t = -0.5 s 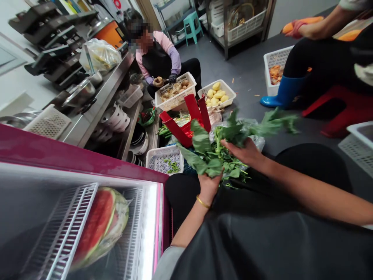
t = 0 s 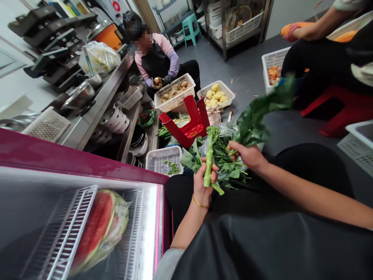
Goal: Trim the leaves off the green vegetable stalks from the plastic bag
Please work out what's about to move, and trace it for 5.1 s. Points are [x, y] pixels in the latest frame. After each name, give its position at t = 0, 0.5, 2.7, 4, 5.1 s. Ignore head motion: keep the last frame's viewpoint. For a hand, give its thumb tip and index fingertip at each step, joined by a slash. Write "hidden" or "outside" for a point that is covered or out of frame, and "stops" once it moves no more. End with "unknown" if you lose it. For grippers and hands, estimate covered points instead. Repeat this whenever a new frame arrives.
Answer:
first bunch of leafy stalks: [205, 161] [200, 159] [206, 162] [225, 154] [205, 154]
left hand: [206, 162]/[210, 161] [201, 162]/[203, 161] [213, 165]/[213, 163] [234, 161]/[237, 159] [209, 157]/[216, 164]

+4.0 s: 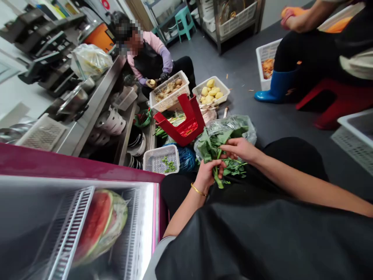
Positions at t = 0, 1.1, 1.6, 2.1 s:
first bunch of leafy stalks: [213, 154] [194, 154] [205, 157] [193, 156]
left hand: [220, 161]/[224, 158] [198, 157]/[205, 163] [208, 164]/[207, 167] [195, 158]/[197, 166]
right hand: [223, 143]/[228, 150] [213, 167]/[214, 169] [202, 161]/[207, 161] [215, 177]/[222, 181]

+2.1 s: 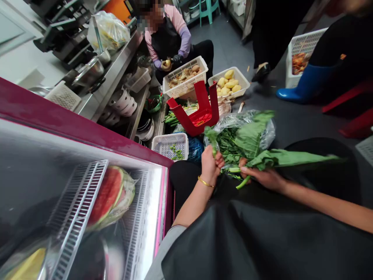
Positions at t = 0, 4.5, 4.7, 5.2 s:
clear plastic bag of greens: [240, 134] [237, 123] stops
left hand: [215, 143]/[215, 152] [204, 141]/[204, 135] [205, 142]/[207, 135] [206, 141]/[211, 136]
right hand: [236, 164]/[242, 170] [236, 143]/[236, 141] [224, 140]/[227, 129] [226, 153]/[224, 145]

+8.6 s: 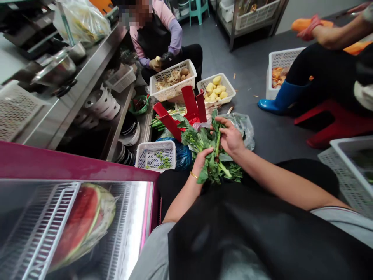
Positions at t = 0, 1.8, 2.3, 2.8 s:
second bunch of leafy stalks: [207, 146] [195, 154] [204, 154] [200, 151]
left hand: [213, 148]/[216, 153] [208, 161]/[210, 162] [217, 163]/[219, 168] [215, 164]/[215, 167]
right hand: [220, 127]/[215, 117] [233, 179]/[233, 177] [216, 154]/[218, 158] [235, 164]/[223, 154]

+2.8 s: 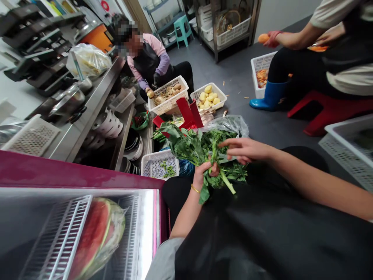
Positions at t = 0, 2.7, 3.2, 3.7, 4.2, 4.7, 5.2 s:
second bunch of leafy stalks: [197, 152] [198, 163] [200, 156] [194, 154] [197, 159] [204, 156] [203, 155]
left hand: [212, 161]/[213, 165] [204, 154]/[205, 160] [213, 156]/[211, 165] [207, 153]/[207, 157] [208, 154]/[206, 161] [221, 164]/[221, 166] [220, 166]/[216, 170]
right hand: [228, 158]/[218, 151] [250, 134]/[254, 140] [213, 158]/[220, 168] [230, 174]/[235, 176] [224, 181]/[230, 181] [215, 156]/[223, 154] [214, 161]/[221, 164]

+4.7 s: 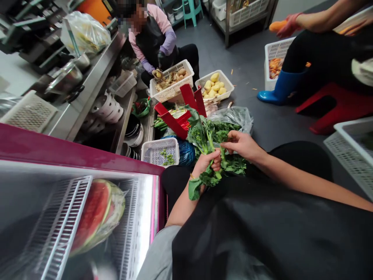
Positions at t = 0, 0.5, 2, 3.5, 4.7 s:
second bunch of leafy stalks: [205, 144] [204, 144] [181, 142] [198, 138] [190, 143]
left hand: [222, 153]/[221, 155] [221, 154]/[216, 159] [200, 136]/[202, 140] [205, 128]/[207, 131] [212, 148]/[209, 150]
right hand: [217, 145]/[226, 143] [215, 150]/[222, 153] [271, 132]/[262, 145] [282, 150]/[280, 136] [230, 166]/[231, 168]

